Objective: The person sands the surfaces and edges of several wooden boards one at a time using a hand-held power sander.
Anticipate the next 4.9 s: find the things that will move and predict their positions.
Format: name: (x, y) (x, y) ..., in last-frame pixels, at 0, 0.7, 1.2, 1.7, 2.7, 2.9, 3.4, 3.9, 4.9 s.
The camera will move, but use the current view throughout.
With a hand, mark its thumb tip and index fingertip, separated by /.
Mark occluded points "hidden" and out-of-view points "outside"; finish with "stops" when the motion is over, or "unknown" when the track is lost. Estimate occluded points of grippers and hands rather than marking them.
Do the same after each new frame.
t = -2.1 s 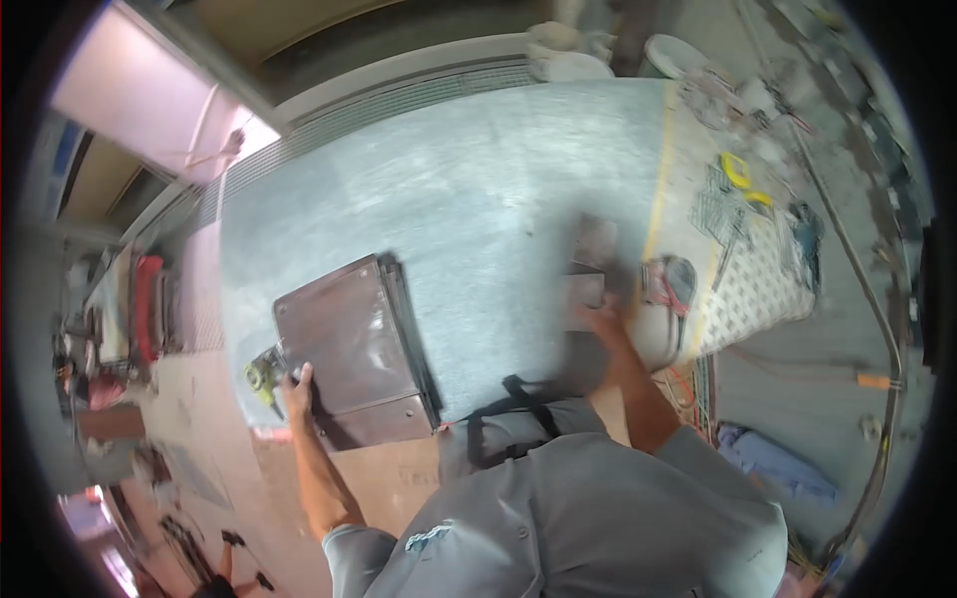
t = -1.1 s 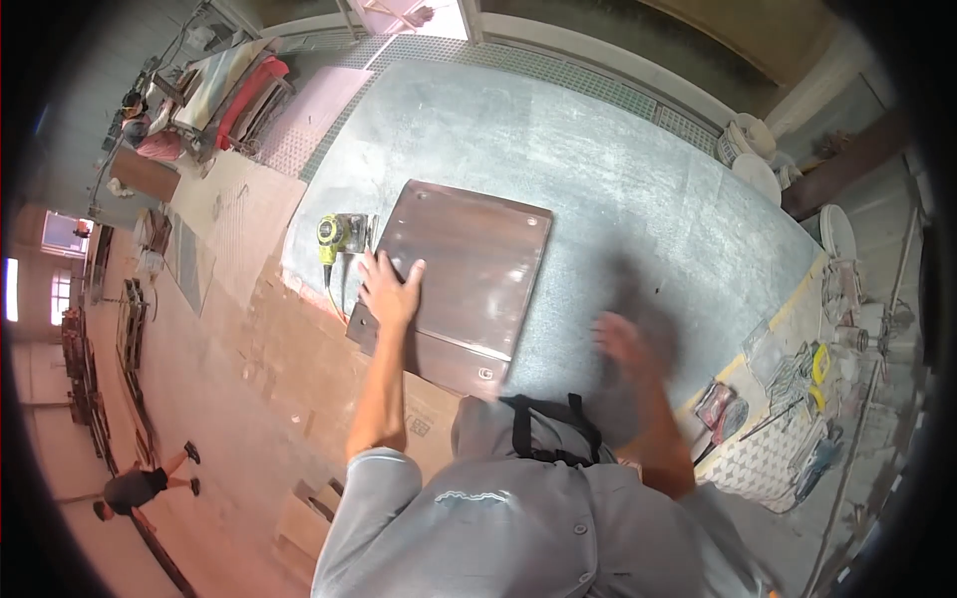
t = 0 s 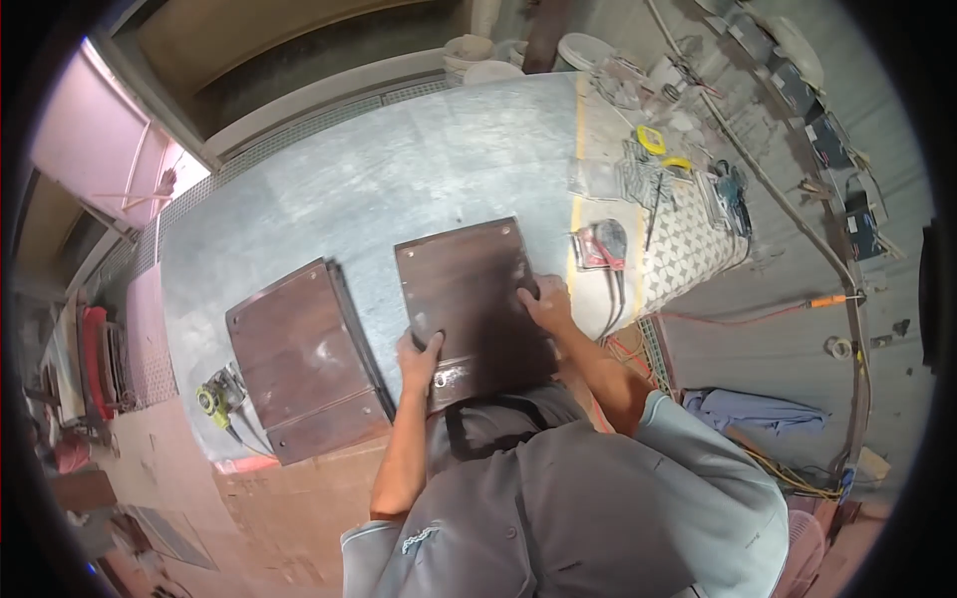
dark brown wooden board: (473, 309) (456, 307) (451, 313) (460, 295) (523, 304) (526, 301) (516, 320) stops
red and black palm sander: (600, 245) (607, 253) (696, 239) (701, 246) (594, 388) (597, 395) (571, 408) (592, 365) (558, 409)
left hand: (440, 336)/(422, 326) (444, 365)/(397, 354) (433, 348)/(394, 361) (397, 292)/(393, 324) (523, 344)/(540, 272) (550, 314)/(552, 250) (523, 348)/(524, 268) unknown
right hand: (521, 292)/(533, 277) (608, 258)/(620, 220) (686, 236)/(703, 228) (703, 249)/(716, 236) (592, 391)/(609, 379) (596, 394)/(612, 389) (566, 409)/(592, 399) (593, 369)/(619, 357) (559, 413)/(582, 402)

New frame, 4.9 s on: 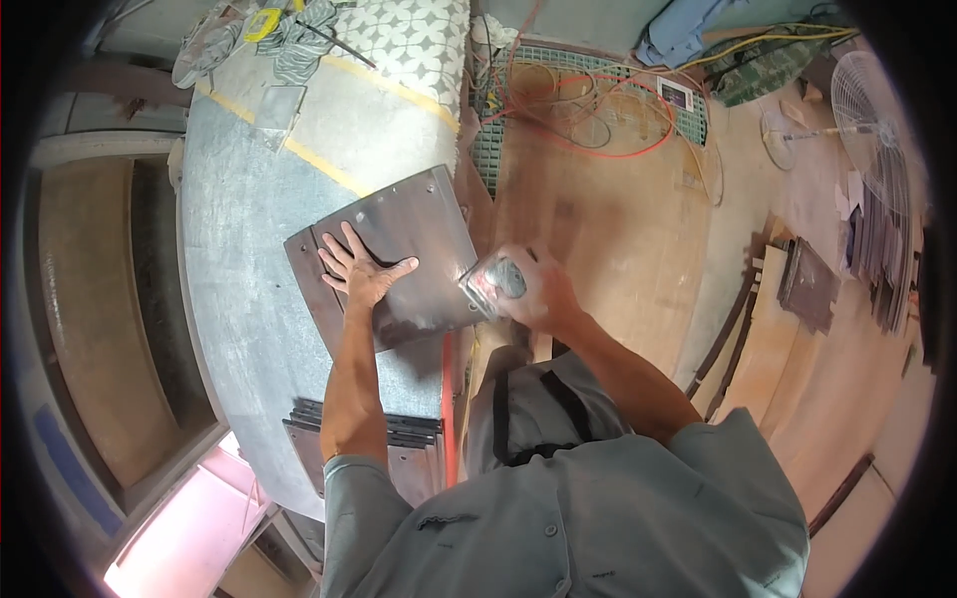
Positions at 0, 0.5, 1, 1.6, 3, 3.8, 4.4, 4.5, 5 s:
dark brown wooden board: (386, 262) (389, 262) (388, 263) (387, 265) (371, 245) stops
red and black palm sander: (495, 284) (469, 190) (506, 302) (479, 258) (393, 347) (384, 333) (348, 292) (340, 317) (298, 239)
right hand: (500, 286)/(504, 250) (457, 184)/(473, 147) (512, 309)/(512, 278) (488, 265)/(485, 222) (420, 358)/(392, 367) (401, 326)/(377, 339) (364, 293)/(339, 299) (353, 322)/(332, 327) (308, 241)/(281, 247)

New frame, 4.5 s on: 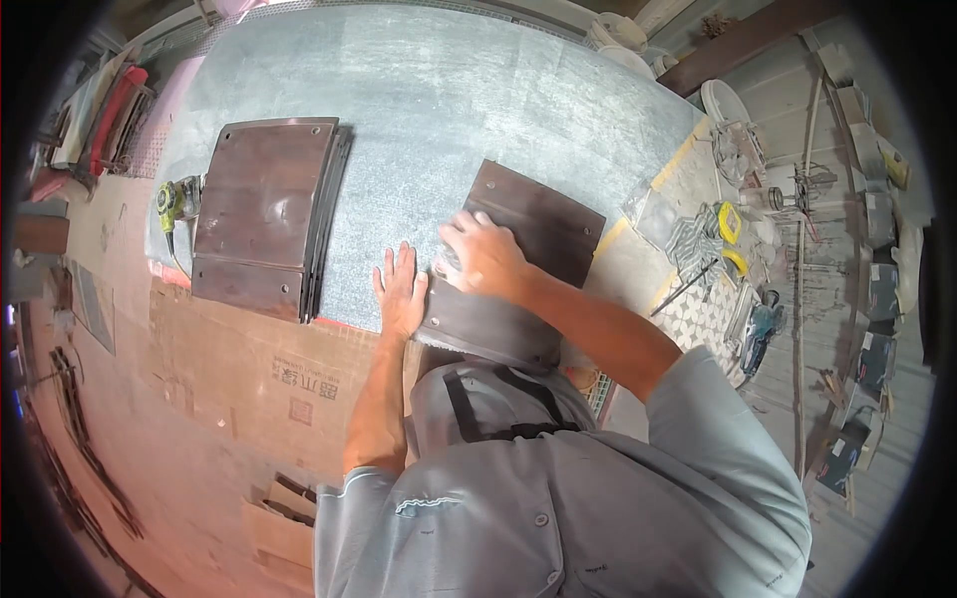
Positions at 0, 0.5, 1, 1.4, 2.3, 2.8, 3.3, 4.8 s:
red and black palm sander: (461, 254) (549, 229) (566, 203) (537, 190) (578, 249) (540, 352) (529, 221) (641, 315)
left hand: (426, 278)/(409, 250) (449, 299)/(403, 253) (442, 301)/(399, 255) unknown
right hand: (452, 268)/(451, 240) (542, 238)/(547, 206) (557, 210)/(562, 184) (533, 198)/(530, 170) (576, 253)/(580, 225) (538, 372)/(532, 351) (523, 224)/(528, 191) (642, 318)/(665, 288)

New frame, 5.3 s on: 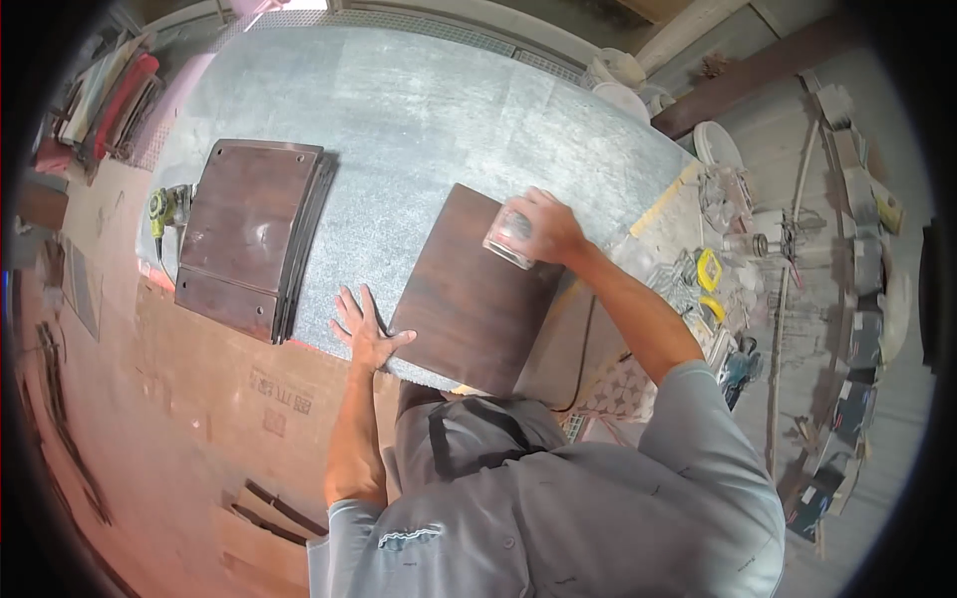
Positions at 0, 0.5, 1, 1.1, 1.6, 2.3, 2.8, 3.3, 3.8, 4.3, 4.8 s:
red and black palm sander: (514, 233) (504, 230) (483, 209) (455, 205) (552, 288) (459, 297) (411, 305) (433, 348) (377, 339) (380, 341) (509, 386)
left hand: (416, 338)/(360, 288) (412, 341)/(357, 292) (417, 341)/(358, 292) (417, 341)/(359, 291) (411, 337)/(358, 291) (398, 330)/(357, 298) (394, 328)/(360, 300) (364, 314)/(380, 324) (342, 310)/(383, 315) (349, 305)/(379, 317) (388, 326)/(384, 320)
right hand: (506, 236)/(512, 210) (498, 237)/(500, 210) (476, 215)/(480, 188) (444, 211)/(445, 182) (553, 298)/(548, 273) (462, 313)/(455, 289) (409, 308)/(405, 287) (436, 365)/(423, 339) (390, 348)/(382, 324) (396, 354)/(382, 323) (508, 399)/(500, 381)

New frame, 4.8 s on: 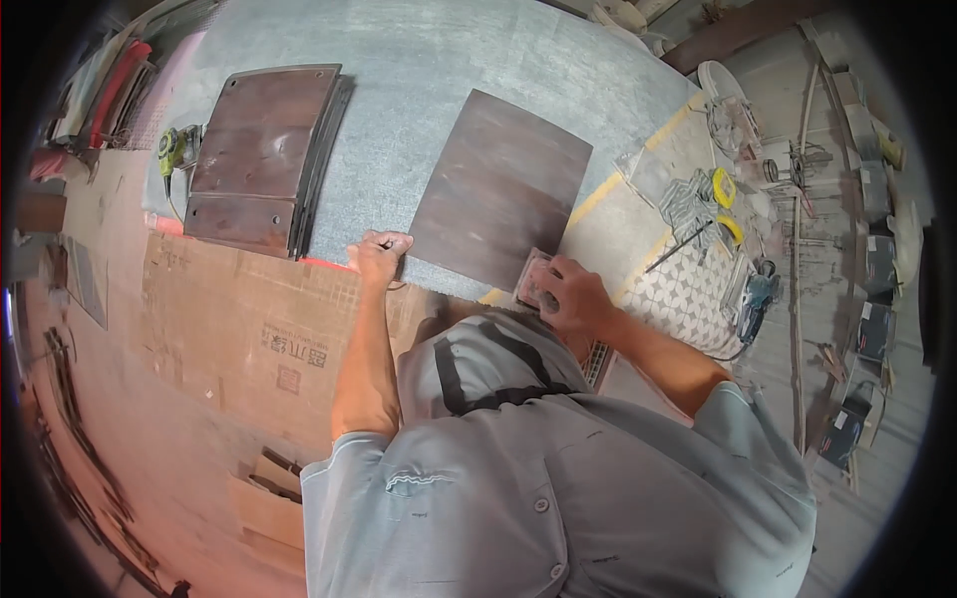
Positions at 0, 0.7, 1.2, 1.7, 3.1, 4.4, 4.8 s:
red and black palm sander: (540, 286) (527, 289) (538, 255) (460, 213) (539, 143) (539, 217) (623, 211)
left hand: (408, 243)/(404, 238) (400, 241)/(395, 239) (399, 242)/(391, 242) (408, 241)/(404, 240) (413, 253)/(402, 245) (412, 206)/(398, 202) (477, 140)/(445, 150)
right hand: (540, 301)/(531, 280) (524, 308)/(518, 286) (546, 264)/(540, 239) (462, 222)/(451, 194) (525, 143)/(532, 120) (533, 231)/(533, 209) (625, 216)/(641, 189)

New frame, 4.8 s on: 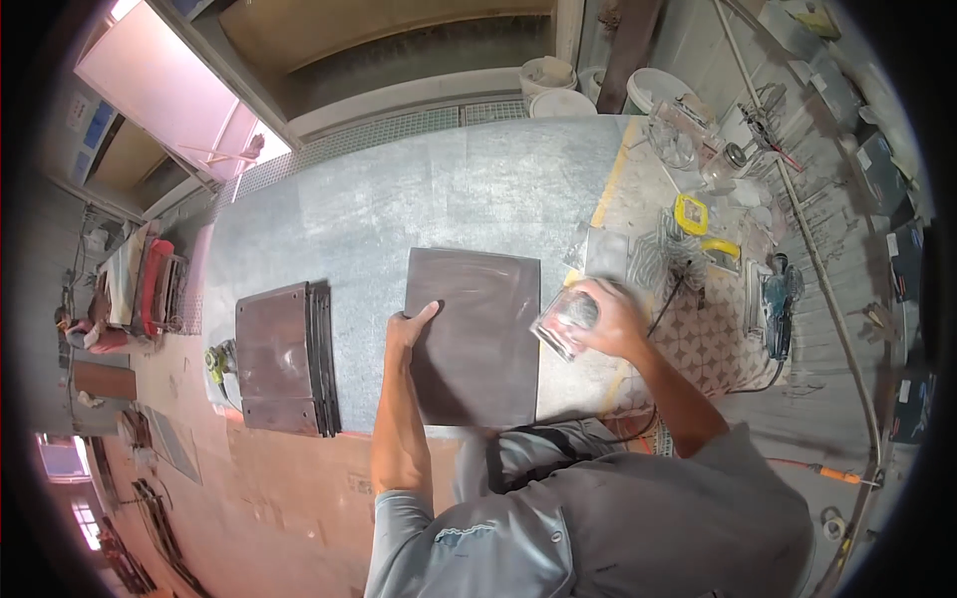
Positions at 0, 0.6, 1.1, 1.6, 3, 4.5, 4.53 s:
dark brown wooden board: (474, 338) (418, 340) (375, 351) (391, 331) (455, 208) (464, 206) (464, 206)
dark brown wooden board: (275, 359) (275, 359) (275, 359) (275, 359) (275, 359) (308, 395) (310, 398)
red and black palm sander: (567, 321) (676, 388) (368, 385) (336, 366) (635, 399) (566, 413) (570, 414)
left hand: (434, 303)/(419, 315) (371, 349)/(336, 324) (372, 344)/(339, 331) (369, 332)/(341, 316) (438, 233)/(444, 255) (302, 435)/(295, 435) (304, 445)/(299, 442)
right hand: (572, 325)/(577, 291) (683, 404)/(699, 346) (376, 407)/(348, 351) (328, 390)/(305, 327) (646, 391)/(658, 371) (569, 411)/(581, 385) (572, 413)/(585, 388)

